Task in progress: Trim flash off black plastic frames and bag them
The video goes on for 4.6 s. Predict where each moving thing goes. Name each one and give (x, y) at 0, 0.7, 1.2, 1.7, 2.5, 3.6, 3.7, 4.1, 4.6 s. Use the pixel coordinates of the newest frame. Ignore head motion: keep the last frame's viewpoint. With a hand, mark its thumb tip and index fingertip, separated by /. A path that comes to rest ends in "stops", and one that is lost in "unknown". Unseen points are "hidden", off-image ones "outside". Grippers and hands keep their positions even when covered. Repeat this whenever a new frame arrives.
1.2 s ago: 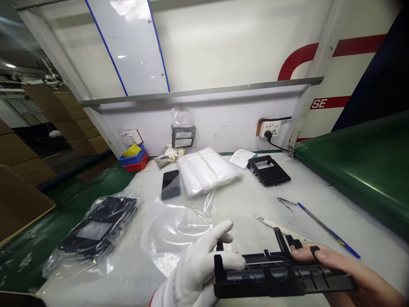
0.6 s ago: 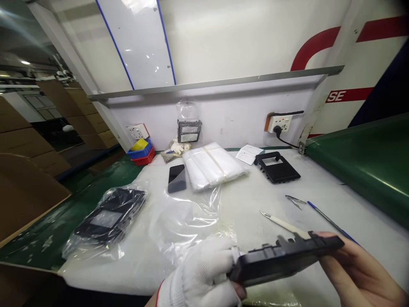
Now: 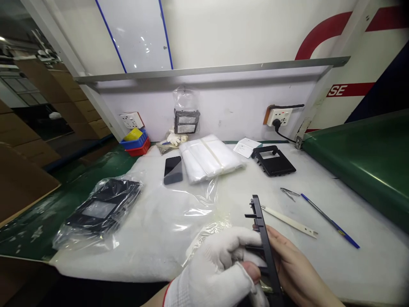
black plastic frame: (267, 254) (277, 259) (280, 261) (259, 257) (277, 243) (251, 250) (249, 248) (249, 249) (238, 228)
left hand: (266, 271)/(273, 250) outside/(285, 267) outside/(288, 271) (241, 223)/(246, 220) (225, 216)/(236, 232) (215, 228)/(220, 222) (217, 230)/(222, 225) (219, 226)/(226, 227) (214, 216)/(217, 208)
right hand: (262, 229)/(253, 226) (263, 234)/(254, 227) (263, 239)/(253, 229) (269, 234)/(256, 232) (301, 227)/(296, 247) (288, 225)/(272, 210) (284, 226)/(270, 209) (272, 224)/(262, 211) (250, 262)/(265, 220)

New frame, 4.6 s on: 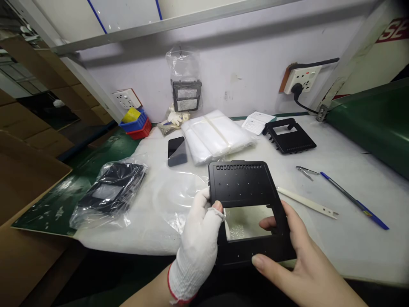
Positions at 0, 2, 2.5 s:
black plastic frame: (248, 211) (240, 197) (241, 196)
white-handled trimming knife: (307, 202) hidden (283, 219)
left hand: (221, 199)/(224, 190) (209, 191)/(212, 193) (209, 190)/(211, 191)

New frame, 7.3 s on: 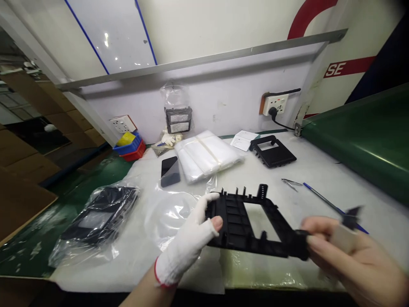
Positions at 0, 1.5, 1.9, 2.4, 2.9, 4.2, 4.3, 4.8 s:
black plastic frame: (254, 223) (227, 197) stops
white-handled trimming knife: (344, 237) (284, 224) (284, 225) (286, 225) (288, 225) (288, 226) (288, 226) (291, 221)
left hand: (217, 213)/(220, 197) (246, 226)/(248, 216) (245, 225)/(249, 217) (245, 225)/(249, 215) (246, 225)/(249, 214) (246, 224)/(249, 215) (246, 224)/(249, 215) (246, 225)/(250, 211)
right hand: (306, 236)/(300, 233) (265, 218)/(267, 223) (266, 219)/(268, 224) (266, 218)/(269, 226) (266, 219)/(269, 227) (264, 220)/(269, 227) (264, 220)/(269, 228) (277, 217)/(271, 215)

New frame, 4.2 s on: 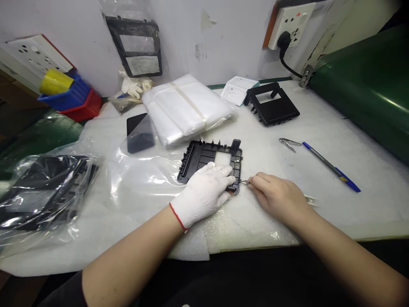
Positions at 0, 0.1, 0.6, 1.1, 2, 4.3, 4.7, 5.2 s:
black plastic frame: (211, 164) (211, 163) (210, 163) (211, 164) (212, 163) hidden (61, 217) (125, 212)
white-handled trimming knife: (280, 191) (280, 191) (286, 187) (277, 189) (278, 187) (285, 181) stops
clear plastic bag: (144, 169) (144, 169) (144, 169) (144, 169) (144, 169) (144, 169) (191, 191) (193, 182)
right hand: (252, 185)/(256, 192) (252, 185)/(256, 192) (268, 182)/(261, 180) (255, 187)/(253, 190) (255, 185)/(255, 192) (167, 230)/(154, 196) (204, 189)/(208, 187) (204, 215)/(193, 224)

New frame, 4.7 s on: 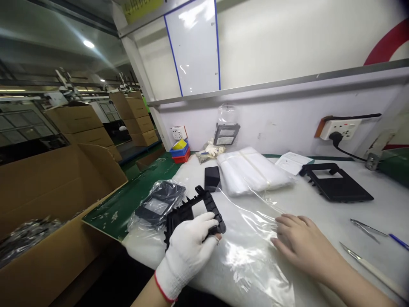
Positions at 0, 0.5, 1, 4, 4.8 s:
black plastic frame: (195, 217) (205, 233) (172, 231) (247, 241) (246, 236)
clear plastic bag: (252, 239) (252, 230) (245, 233) (293, 244) (247, 237)
left hand: (217, 234)/(220, 229) (204, 210)/(199, 200) (191, 198)/(197, 196) (233, 247)/(232, 232) (227, 251)/(234, 214)
right hand: (272, 239)/(274, 240) (268, 270)/(255, 277) (253, 252)/(260, 271) (301, 268)/(287, 244) (265, 244)/(269, 259)

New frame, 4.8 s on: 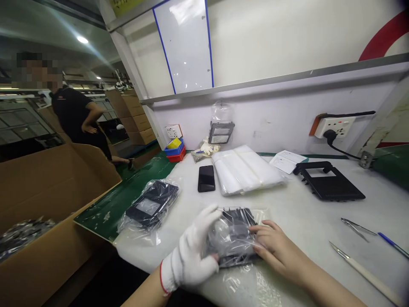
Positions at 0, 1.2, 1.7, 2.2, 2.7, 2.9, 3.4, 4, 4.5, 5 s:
black plastic frame: (235, 237) hidden hidden (159, 202) stops
black plastic frame: (328, 181) (328, 181) (326, 174) (272, 244) (269, 266) (269, 265) (267, 258) (265, 254) (266, 253) (273, 257)
white-handled trimming knife: (369, 276) (369, 276) (369, 276) (369, 276) (369, 276) (369, 276) (369, 276) (369, 276) (369, 276) (391, 295)
clear plastic bag: (238, 237) hidden hidden (156, 198) stops
right hand: (253, 245)/(257, 259) (309, 196)/(311, 186) (305, 179)/(308, 173) (308, 261)/(285, 260) (261, 246)/(249, 229) (258, 243)/(247, 230) (297, 263)/(288, 243) (282, 297)/(264, 286) (285, 301)/(264, 284) (345, 256)/(352, 263)

